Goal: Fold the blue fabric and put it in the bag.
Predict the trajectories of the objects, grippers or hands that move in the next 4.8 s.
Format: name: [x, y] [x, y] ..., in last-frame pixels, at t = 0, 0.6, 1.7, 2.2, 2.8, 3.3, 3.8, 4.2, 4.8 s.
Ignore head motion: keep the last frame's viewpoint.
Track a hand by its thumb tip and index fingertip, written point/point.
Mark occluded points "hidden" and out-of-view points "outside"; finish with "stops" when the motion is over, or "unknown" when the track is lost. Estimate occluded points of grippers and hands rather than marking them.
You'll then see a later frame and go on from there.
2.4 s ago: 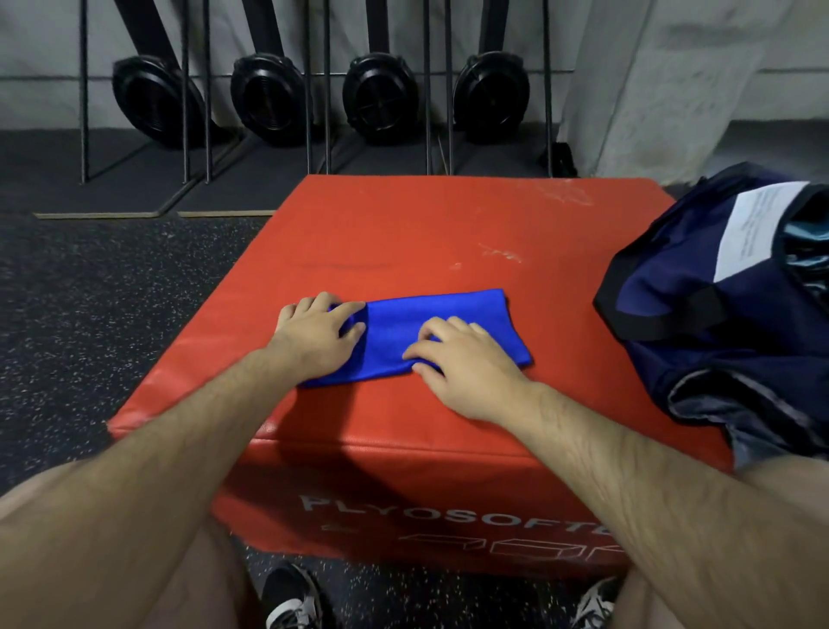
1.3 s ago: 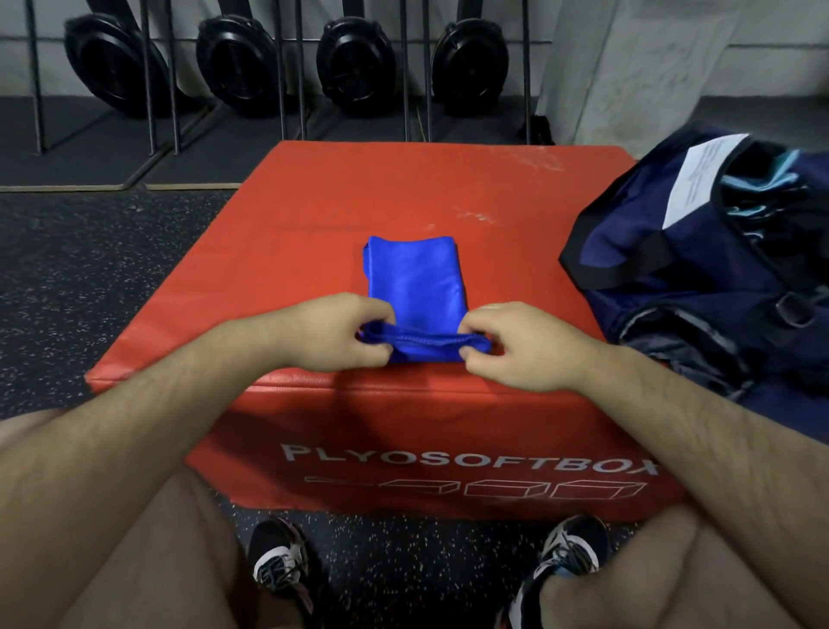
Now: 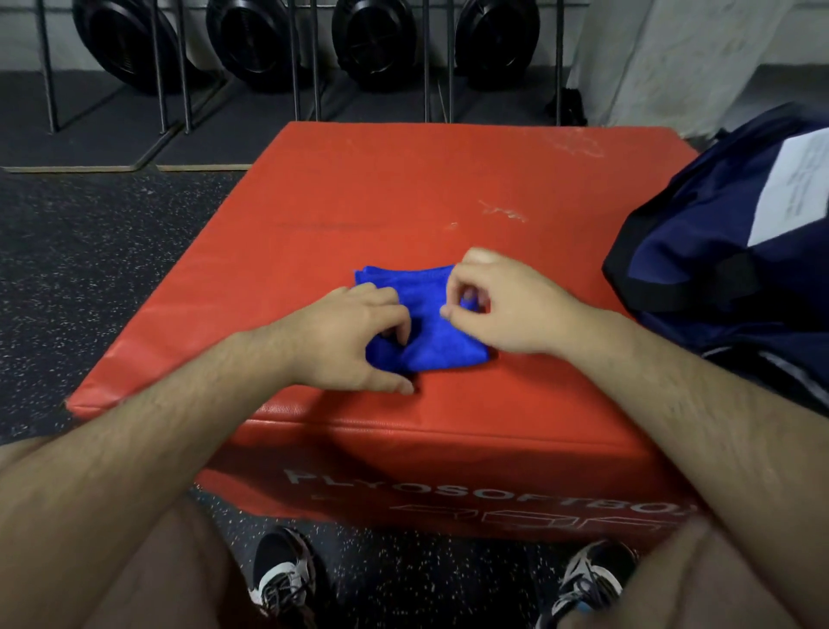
blue fabric: [421, 318] [428, 339] [432, 293] [561, 161] outside outside [824, 201] outside outside
navy duffel bag: [738, 253] [738, 253] [738, 253] [738, 253] [738, 253] [738, 253] [738, 253] [738, 253] outside
left hand: [413, 386]/[403, 344] [381, 327]/[397, 307] [415, 296]/[401, 275] [506, 127]/[496, 106] outside outside [815, 206]/[798, 195] outside outside
right hand: [444, 312]/[453, 308] [484, 327]/[475, 309] [464, 284]/[470, 276] [665, 155]/[682, 160] outside outside outside outside outside

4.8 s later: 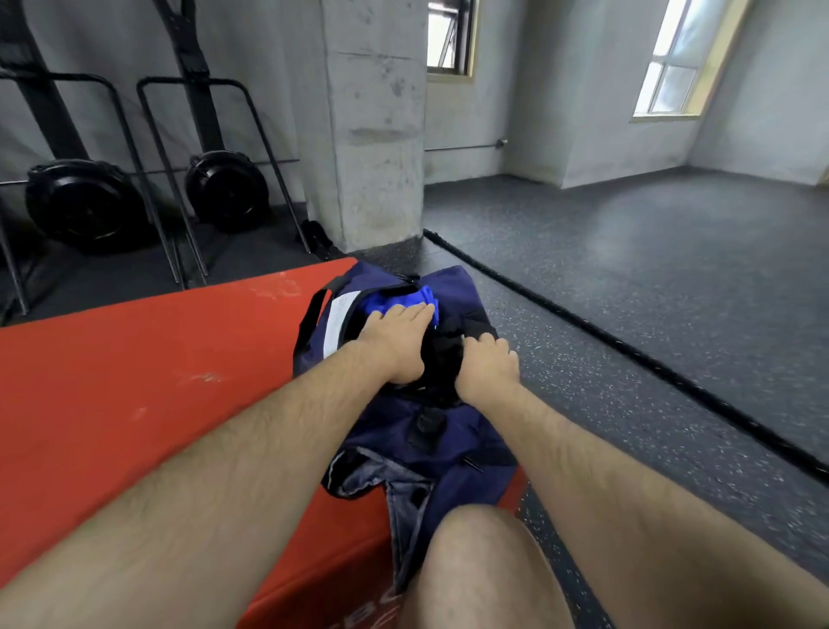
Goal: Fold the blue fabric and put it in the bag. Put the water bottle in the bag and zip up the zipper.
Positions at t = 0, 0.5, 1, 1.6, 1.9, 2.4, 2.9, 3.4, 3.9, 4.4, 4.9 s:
blue fabric: [404, 303] [408, 304] outside stops
navy duffel bag: [408, 389] [416, 382] [398, 387] [221, 418] [84, 462] stops
left hand: [412, 355]/[427, 300] [418, 358]/[433, 309] [369, 303]/[338, 289] [141, 332]/[113, 316] outside outside unknown
right hand: [469, 365]/[471, 345] [477, 283]/[479, 306] [415, 307]/[422, 305] [190, 333]/[206, 324] [20, 384]/[73, 359] outside unknown

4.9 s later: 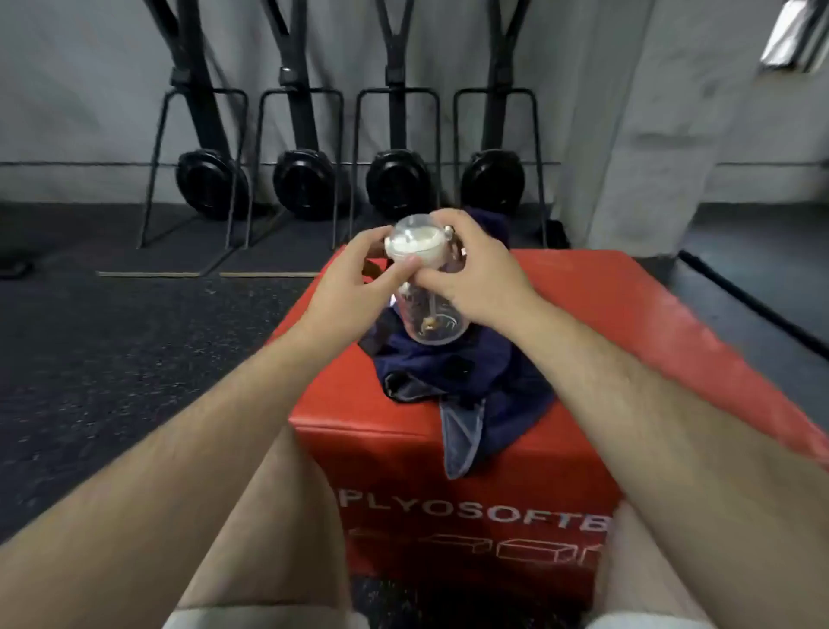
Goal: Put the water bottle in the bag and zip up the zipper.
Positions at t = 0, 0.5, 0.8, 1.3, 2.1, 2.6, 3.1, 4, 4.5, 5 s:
navy duffel bag: [460, 350] [452, 315] [443, 319] [464, 297] [465, 301] [468, 305] [462, 309] [456, 334] [462, 342] [465, 357]
clear water bottle with white lid: [426, 281] [541, 323] [537, 329] [450, 326] [475, 327] [487, 338] hidden hidden hidden hidden
left hand: [414, 260]/[404, 235] [492, 396]/[475, 345] [483, 308]/[464, 311] [477, 247]/[457, 260] [488, 252]/[471, 253] [462, 315]/[456, 310] [459, 338]/[452, 334] [420, 214]/[420, 215] [429, 211]/[427, 221] [432, 225]/[436, 230]
right hand: [407, 272]/[427, 223] [519, 301]/[551, 266] [511, 311]/[549, 274] [418, 331]/[460, 291] [457, 330]/[509, 297] [461, 358]/[514, 336] [475, 350]/[485, 335] [460, 213]/[455, 217] [438, 199]/[434, 205] [441, 217]/[442, 227]

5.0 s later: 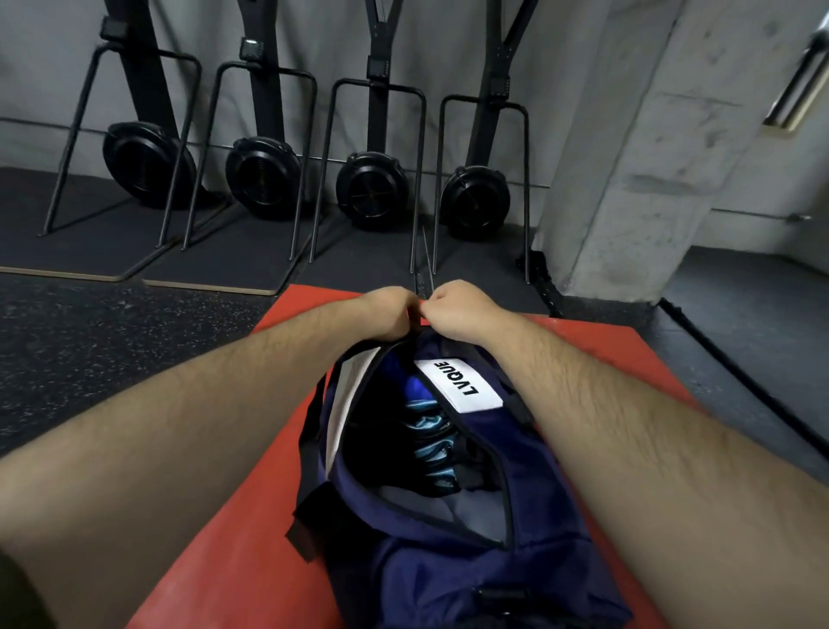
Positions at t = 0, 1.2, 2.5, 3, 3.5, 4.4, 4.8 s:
navy duffel bag: [440, 480] [441, 456] [463, 506] [485, 526] [491, 564] outside [477, 580]
left hand: [413, 318]/[417, 321] [418, 302]/[443, 292] [421, 314]/[435, 333] [436, 355]/[458, 365] [463, 414]/[490, 416] outside outside
right hand: [427, 311]/[428, 324] [426, 276]/[438, 281] [447, 349]/[453, 357] [492, 399]/[493, 407] [545, 494]/[535, 506] outside outside

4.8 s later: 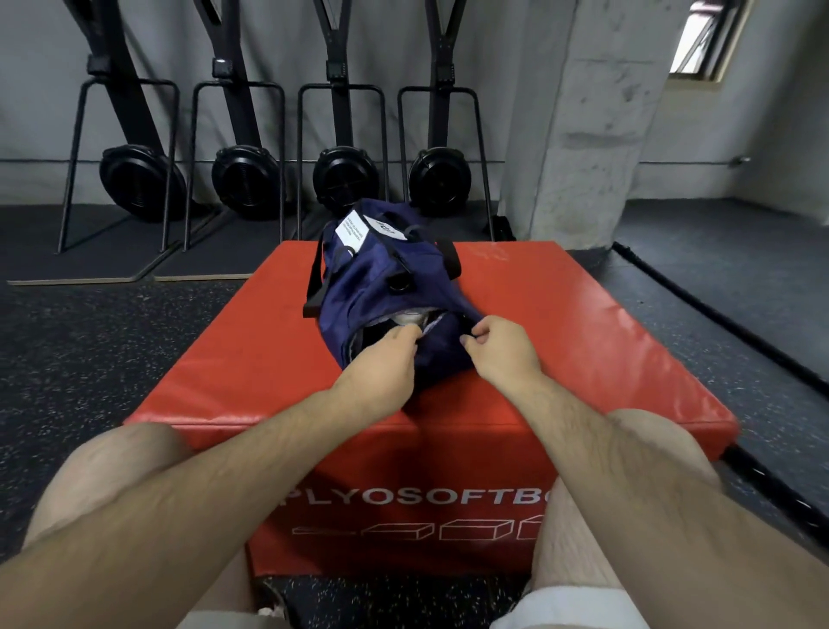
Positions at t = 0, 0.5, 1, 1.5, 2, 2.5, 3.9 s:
navy duffel bag: [391, 292] [385, 291] [389, 292] [386, 289] [379, 284] [378, 279] [389, 288]
left hand: [408, 349]/[415, 342] [423, 341]/[429, 335] [460, 322]/[454, 323] [442, 307]/[434, 312] [392, 298]/[386, 303] [369, 281]/[361, 290] [351, 341]/[344, 349]
right hand: [463, 335]/[471, 336] [460, 311]/[469, 328] [478, 332]/[471, 316] [467, 318]/[462, 315] [413, 317]/[404, 299] [419, 278]/[413, 274] [381, 340]/[378, 334]

